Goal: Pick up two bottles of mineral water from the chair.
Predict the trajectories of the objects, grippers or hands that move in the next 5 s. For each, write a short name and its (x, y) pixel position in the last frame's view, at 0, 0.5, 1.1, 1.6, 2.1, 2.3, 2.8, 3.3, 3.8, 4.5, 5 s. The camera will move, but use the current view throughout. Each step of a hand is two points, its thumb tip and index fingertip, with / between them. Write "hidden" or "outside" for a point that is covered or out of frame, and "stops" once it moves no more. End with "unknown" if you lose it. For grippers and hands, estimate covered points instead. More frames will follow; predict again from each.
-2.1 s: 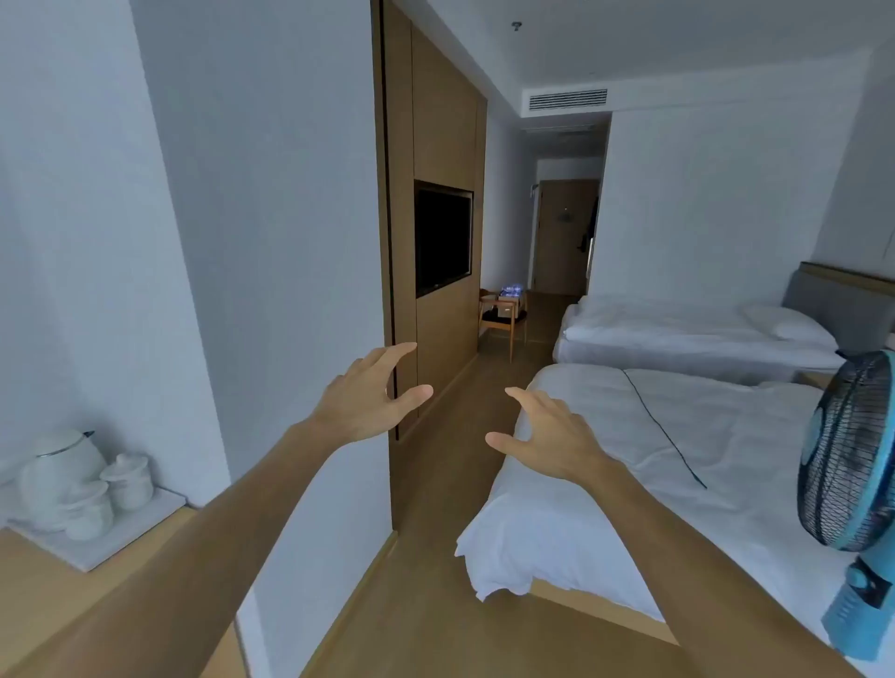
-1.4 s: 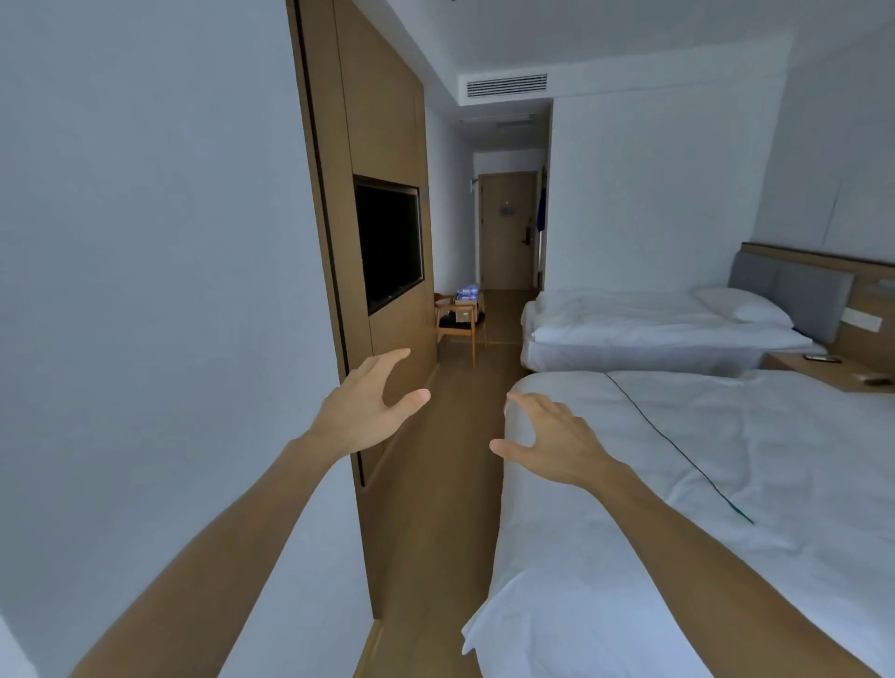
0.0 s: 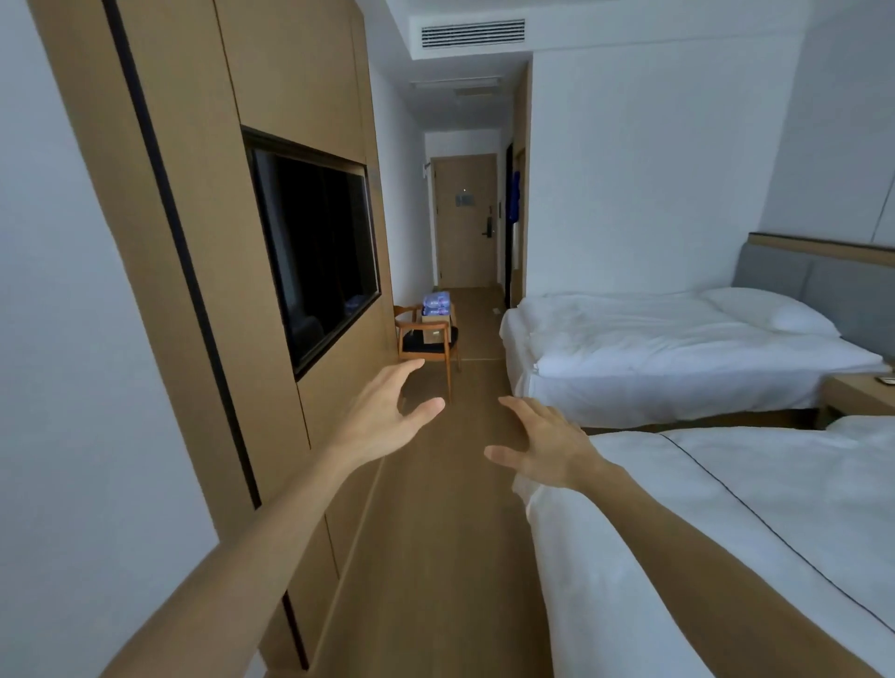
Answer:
left hand: (443, 397)/(424, 356) (438, 315)/(425, 294) (421, 290)/(415, 278) (428, 274)/(425, 266) (442, 262)/(437, 257) (442, 263)/(437, 258) (444, 262)/(440, 259) (447, 261)/(443, 260) (435, 269)/(430, 269) (422, 288)/(419, 291) (424, 297)/(423, 302)
right hand: (485, 447)/(502, 395) (469, 351)/(480, 326) (446, 311)/(454, 294) (450, 292)/(457, 280) (459, 278)/(464, 268) (459, 278)/(465, 269) (459, 272)/(464, 266) (460, 270)/(460, 266) (449, 278)/(447, 275) (434, 288)/(428, 289) (427, 291)/(422, 293)

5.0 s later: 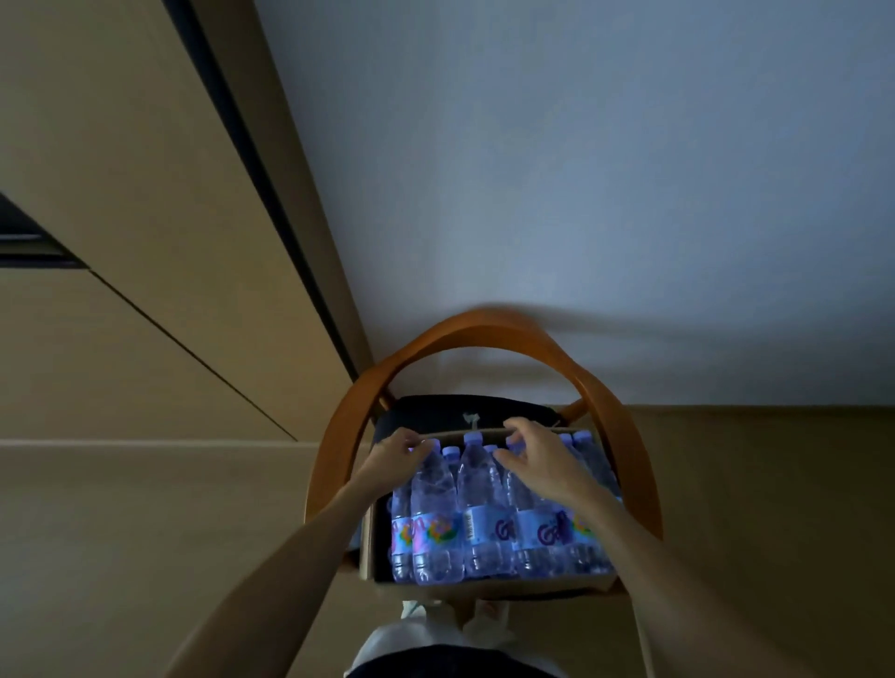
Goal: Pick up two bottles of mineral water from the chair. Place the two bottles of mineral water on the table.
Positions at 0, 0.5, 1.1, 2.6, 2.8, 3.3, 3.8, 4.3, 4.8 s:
clear water bottle with blue label: (435, 517) (436, 528) (423, 538) outside hidden hidden hidden hidden hidden
left hand: (431, 440)/(420, 443) (455, 446)/(436, 448) (413, 452)/(391, 473) unknown
right hand: (496, 448)/(506, 420) (493, 426)/(499, 416) (447, 448)/(472, 448) outside unknown

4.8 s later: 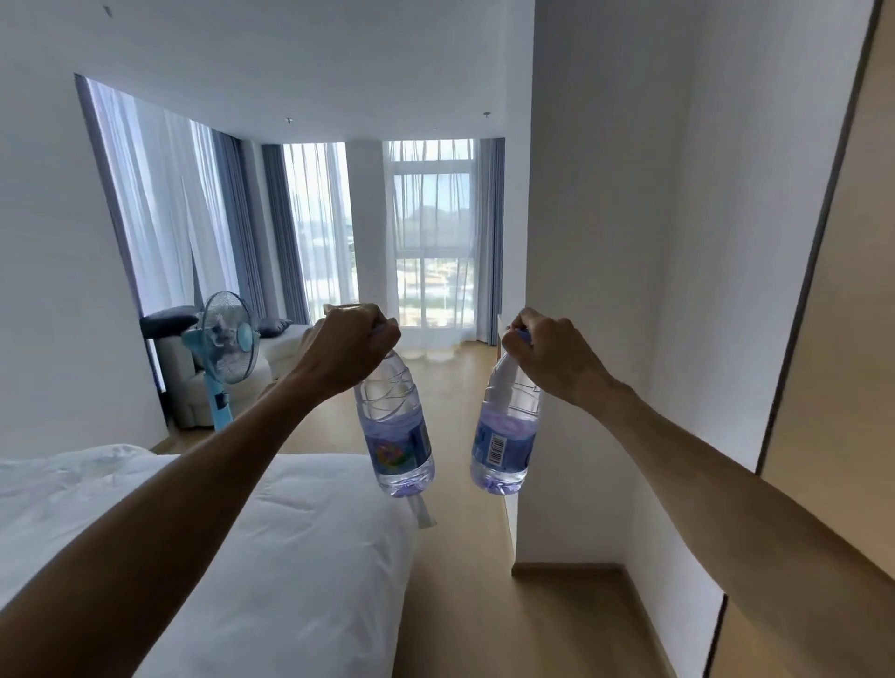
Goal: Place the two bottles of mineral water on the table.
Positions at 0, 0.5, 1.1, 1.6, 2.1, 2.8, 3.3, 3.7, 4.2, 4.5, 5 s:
clear water bottle with blue label: (393, 422) (405, 354) (398, 316) (405, 302) (410, 294) (422, 281) (437, 276) (455, 271) (480, 271) (495, 275) (517, 282)
clear water bottle with blue label: (506, 422) (476, 354) (445, 316) (443, 302) (442, 296) (445, 282) (458, 276) (471, 273) (491, 271) (503, 274) (520, 278)
left hand: (391, 322)/(379, 341) (401, 284)/(393, 296) (397, 269)/(394, 277) (405, 263)/(402, 271) (410, 262)/(408, 268) (422, 255)/(419, 260) (437, 252)/(435, 257) (454, 253)/(452, 256) (482, 257)/(479, 260) (499, 263)/(496, 266) (525, 278)/(522, 279)
right hand: (508, 330)/(513, 339) (474, 290)/(478, 297) (444, 273)/(448, 277) (440, 268)/(443, 270) (440, 267)/(442, 270) (446, 259)/(447, 262) (460, 256)/(460, 259) (474, 258)/(474, 260) (497, 260)/(497, 262) (513, 267)/(512, 270) (533, 279)/(533, 281)

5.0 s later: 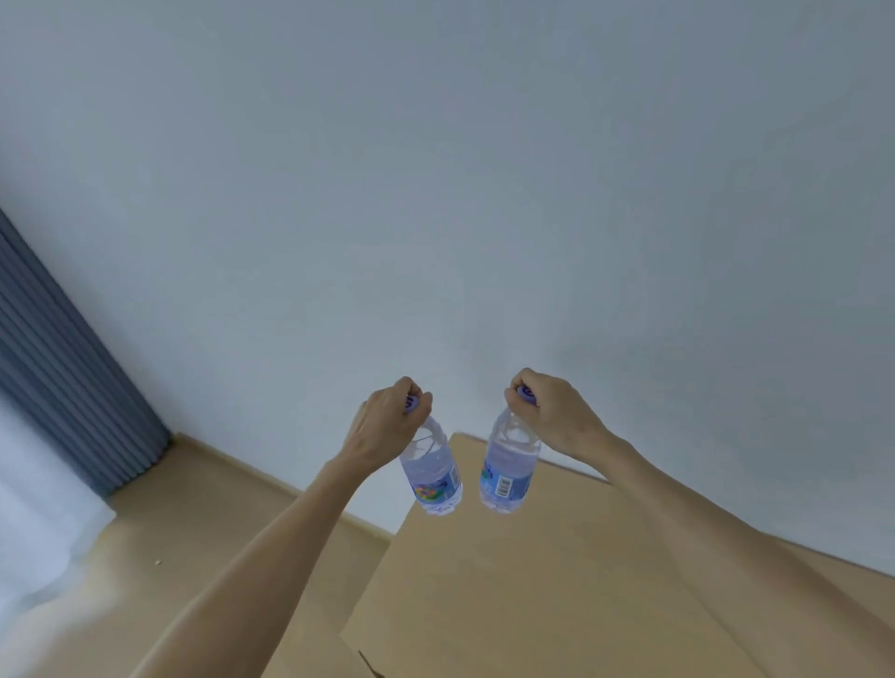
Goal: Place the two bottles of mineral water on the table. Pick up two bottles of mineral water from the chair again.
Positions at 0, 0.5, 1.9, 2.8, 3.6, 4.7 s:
clear water bottle with blue label: (429, 464) (477, 413) (492, 419) (502, 412) hidden hidden
clear water bottle with blue label: (510, 459) (517, 409) (522, 418) (539, 445) hidden hidden
left hand: (421, 397)/(411, 412) (491, 383)/(481, 388) (486, 441)/(483, 425) (762, 401)/(773, 384) unknown
right hand: (512, 391)/(520, 405) (529, 395)/(540, 398) (525, 461)/(543, 454) (790, 532)/(828, 502) unknown

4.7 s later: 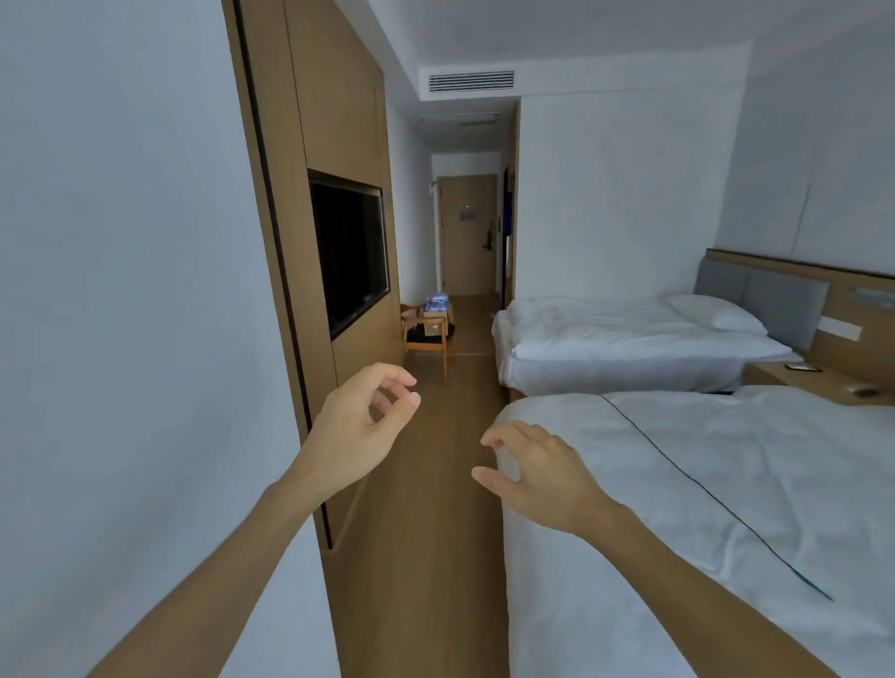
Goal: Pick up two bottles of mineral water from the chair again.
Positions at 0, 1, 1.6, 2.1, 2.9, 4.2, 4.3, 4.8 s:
left hand: (416, 394)/(417, 380) (447, 289)/(445, 276) (449, 271)/(446, 263) (444, 261)/(443, 255) (455, 252)/(453, 249) (451, 258)/(449, 256) (449, 260)/(447, 258) (436, 267)/(434, 266)
right hand: (477, 467)/(481, 441) (463, 324)/(467, 315) (463, 295)/(464, 289) (456, 281)/(459, 276) (464, 268)/(466, 264) (458, 269)/(457, 268) (456, 270)/(456, 270) (446, 277)/(444, 277)

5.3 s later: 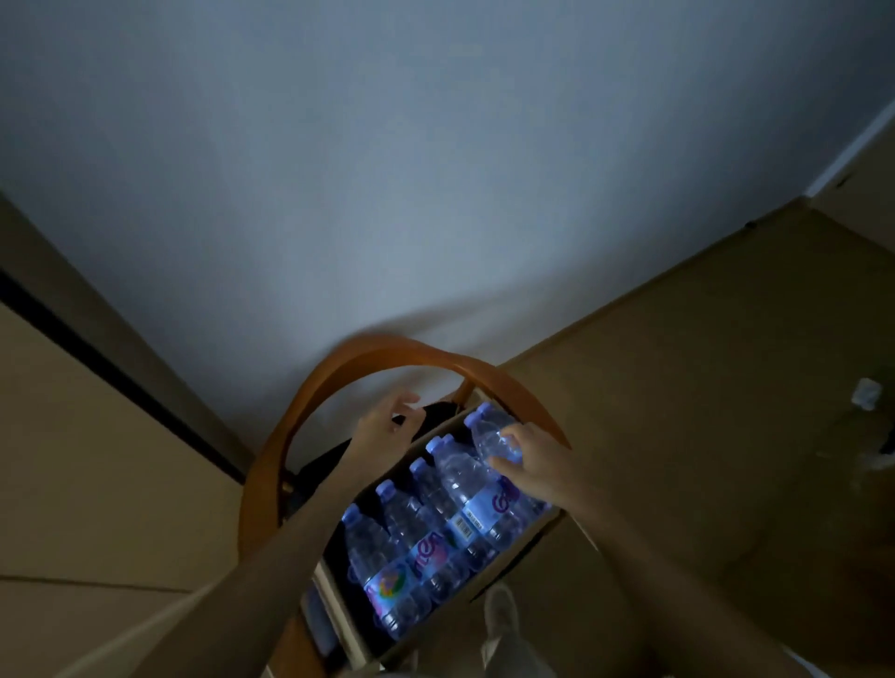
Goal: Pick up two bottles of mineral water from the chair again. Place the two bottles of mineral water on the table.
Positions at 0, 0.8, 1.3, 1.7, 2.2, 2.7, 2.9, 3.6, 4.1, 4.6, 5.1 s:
clear water bottle with blue label: (478, 493) (477, 508) (473, 521) (490, 524) (354, 583) hidden hidden hidden hidden hidden hidden
clear water bottle with blue label: (502, 446) (502, 446) (512, 474) (516, 475) (410, 480) outside hidden hidden hidden hidden hidden
left hand: (419, 410)/(421, 401) (454, 434)/(429, 452) (428, 463)/(415, 483) (436, 477)/(438, 494) (251, 573)/(274, 587) unknown
right hand: (491, 455)/(501, 433) (493, 416)/(489, 407) (454, 436)/(472, 426) (465, 438)/(475, 436) (361, 423)/(375, 427) outside unknown

